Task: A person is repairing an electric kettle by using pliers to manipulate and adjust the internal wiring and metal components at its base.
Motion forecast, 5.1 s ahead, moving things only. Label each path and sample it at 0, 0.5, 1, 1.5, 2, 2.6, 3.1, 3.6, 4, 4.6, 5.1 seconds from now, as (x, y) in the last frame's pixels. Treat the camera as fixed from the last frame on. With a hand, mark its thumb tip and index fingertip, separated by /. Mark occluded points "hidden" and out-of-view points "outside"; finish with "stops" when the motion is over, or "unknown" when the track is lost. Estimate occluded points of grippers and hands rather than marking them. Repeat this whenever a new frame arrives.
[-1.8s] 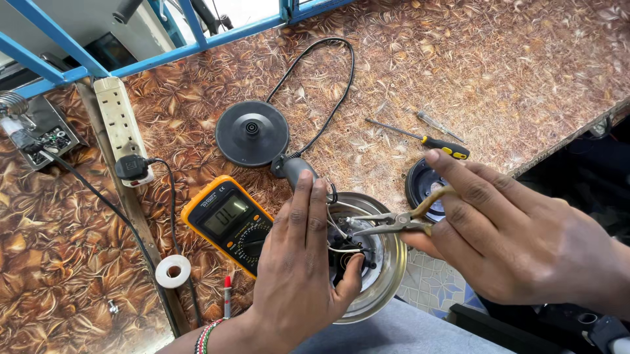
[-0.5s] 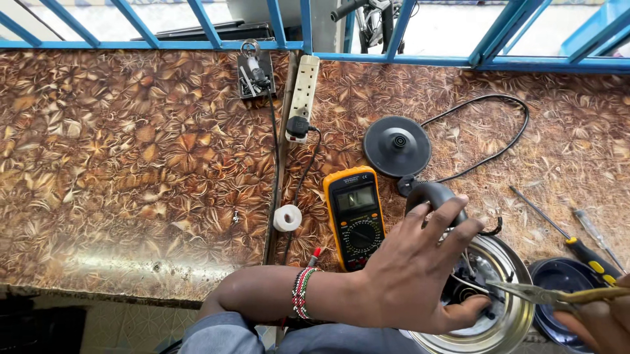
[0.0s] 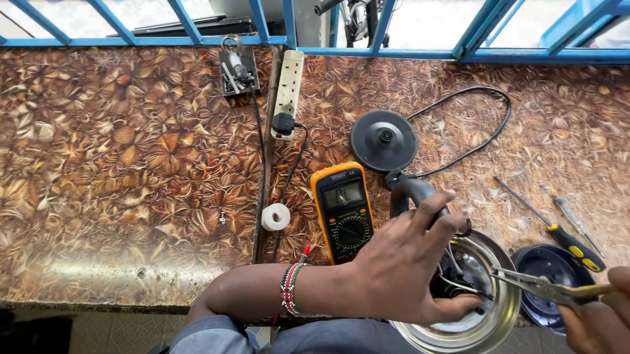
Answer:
yellow-handled long-nose pliers: hidden (563, 290) (563, 299) (553, 300) (555, 301) (547, 295) (538, 297) (537, 301) (547, 299) (557, 300) (546, 306)
left hand: (475, 306)/(463, 223) (475, 306)/(465, 228) (476, 302)/(464, 223) (478, 301)/(464, 224) (479, 303)/(466, 225) (480, 303)/(467, 227) (476, 307)/(466, 229) (476, 306)/(466, 231) (476, 311)/(472, 242) (480, 316)/(477, 244) (480, 315)/(477, 245)

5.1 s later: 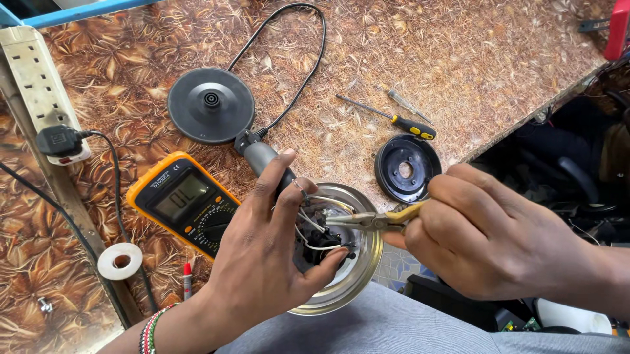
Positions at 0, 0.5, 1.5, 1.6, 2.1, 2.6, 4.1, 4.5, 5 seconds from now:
yellow-handled long-nose pliers: (382, 221) (376, 223) (363, 224) (363, 225) (364, 226) (364, 220) (349, 229) (354, 226) (360, 228)
left hand: (344, 252)/(315, 190) (344, 253)/(313, 189) (348, 261)/(319, 194) (349, 262)/(321, 195) (349, 255)/(319, 192) (345, 252)/(310, 190) (354, 271)/(329, 203) (352, 269)/(326, 200) (350, 268)/(329, 204)
right hand: (380, 238)/(430, 227) (382, 239)/(422, 219) (391, 241)/(394, 211) (390, 242)/(397, 212) (376, 242)/(406, 229) (382, 235)/(404, 218) (390, 226)/(392, 198) (394, 223)/(379, 201) (386, 230)/(398, 211)

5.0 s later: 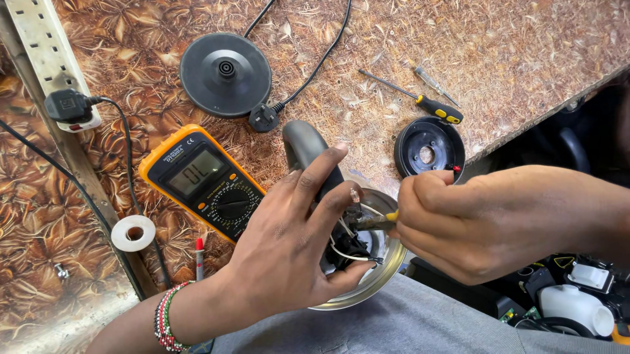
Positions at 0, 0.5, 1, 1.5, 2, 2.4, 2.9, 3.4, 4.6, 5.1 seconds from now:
steel electric kettle with black handle: (346, 238) (346, 236) (345, 237) (347, 234) (347, 236) (343, 232) (331, 218) (341, 215) (345, 241) (351, 243)
yellow-handled long-nose pliers: (388, 221) (380, 218) (385, 217) (384, 214) (383, 220) (383, 219) (386, 199) (392, 200) (388, 219) (396, 222)
left hand: (375, 264)/(356, 194) (374, 262)/(354, 191) (372, 261)/(354, 190) (373, 258)/(351, 189) (373, 261)/(357, 190) (371, 258)/(350, 186) (363, 227)/(321, 162) (365, 223)/(318, 160) (375, 265)/(361, 189) (379, 268)/(367, 193)
right hand: (418, 227)/(430, 206) (427, 210)/(410, 187) (406, 223)/(419, 203) (418, 227)/(409, 196) (424, 225)/(414, 204) (426, 232)/(423, 206) (379, 216)/(408, 202) (371, 216)/(431, 215) (416, 240)/(416, 211) (411, 246)/(426, 215)

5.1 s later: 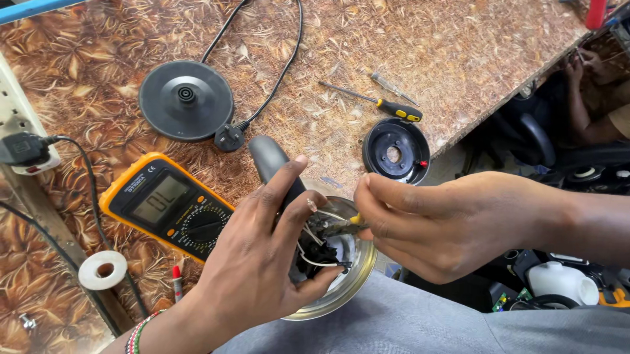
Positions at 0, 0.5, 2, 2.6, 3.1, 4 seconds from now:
steel electric kettle with black handle: (313, 250) (311, 247) (307, 251) (305, 251) (304, 239) (302, 234)
yellow-handled long-nose pliers: (351, 223) (348, 223) (365, 209) (366, 208) (346, 210) (350, 205)
left hand: (343, 270)/(321, 199) (340, 267)/(318, 199) (334, 276)/(323, 201) (333, 274)/(320, 200) (330, 256)/(297, 183) (329, 245)/(291, 183)
right hand: (366, 244)/(379, 213) (370, 240)/(362, 209) (364, 210)/(361, 187) (364, 216)/(366, 183) (349, 222)/(372, 185) (351, 228)/(366, 174)

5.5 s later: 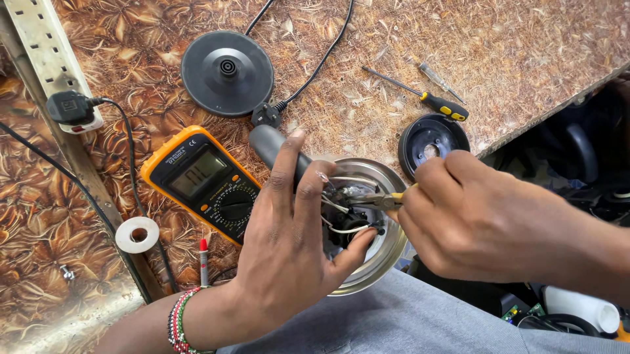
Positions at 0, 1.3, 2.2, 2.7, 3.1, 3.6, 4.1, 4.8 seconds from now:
steel electric kettle with black handle: (341, 220) (345, 231) (341, 221) (346, 228) (346, 231) (348, 230) (340, 225) (348, 236)
yellow-handled long-nose pliers: (392, 201) (390, 207) (393, 207) (396, 202) (385, 207) (386, 207) (394, 206) (385, 212)
left hand: (374, 231)/(328, 165) (377, 247)/(346, 175) (372, 227)/(323, 158) (376, 241)/(339, 170) (378, 248)/(347, 171) (378, 244)/(345, 171) (373, 232)/(327, 163) (382, 252)/(353, 182)
right hand: (402, 214)/(439, 213) (430, 218)/(440, 178) (384, 223)/(434, 226) (426, 214)/(435, 173) (428, 220)/(418, 172) (424, 216)/(449, 192) (395, 223)/(436, 213) (436, 227)/(424, 173)

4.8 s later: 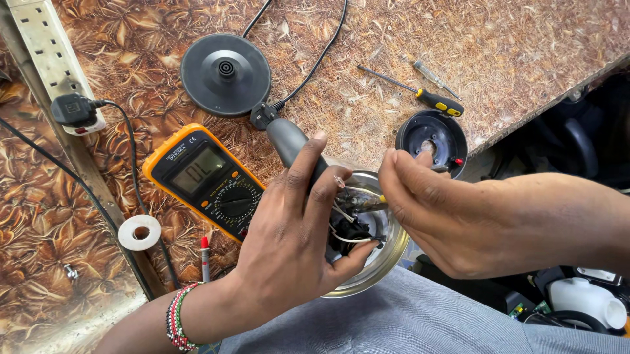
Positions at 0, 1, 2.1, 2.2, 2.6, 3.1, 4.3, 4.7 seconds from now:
yellow-handled long-nose pliers: (378, 202) (389, 207) (375, 205) (375, 205) (367, 205) (378, 212) (371, 216) (383, 206)
left hand: (376, 242)/(346, 174) (368, 226)/(325, 158) (377, 243)/(350, 173) (378, 244)/(350, 171) (380, 252)/(355, 177) (376, 258)/(360, 185) (373, 261)/(363, 187) (371, 245)/(350, 170)
right hand: (426, 213)/(415, 163) (388, 228)/(431, 239) (429, 217)/(419, 167) (428, 215)/(424, 168) (423, 214)/(428, 169) (420, 215)/(428, 179) (424, 206)/(434, 184) (410, 214)/(434, 186)

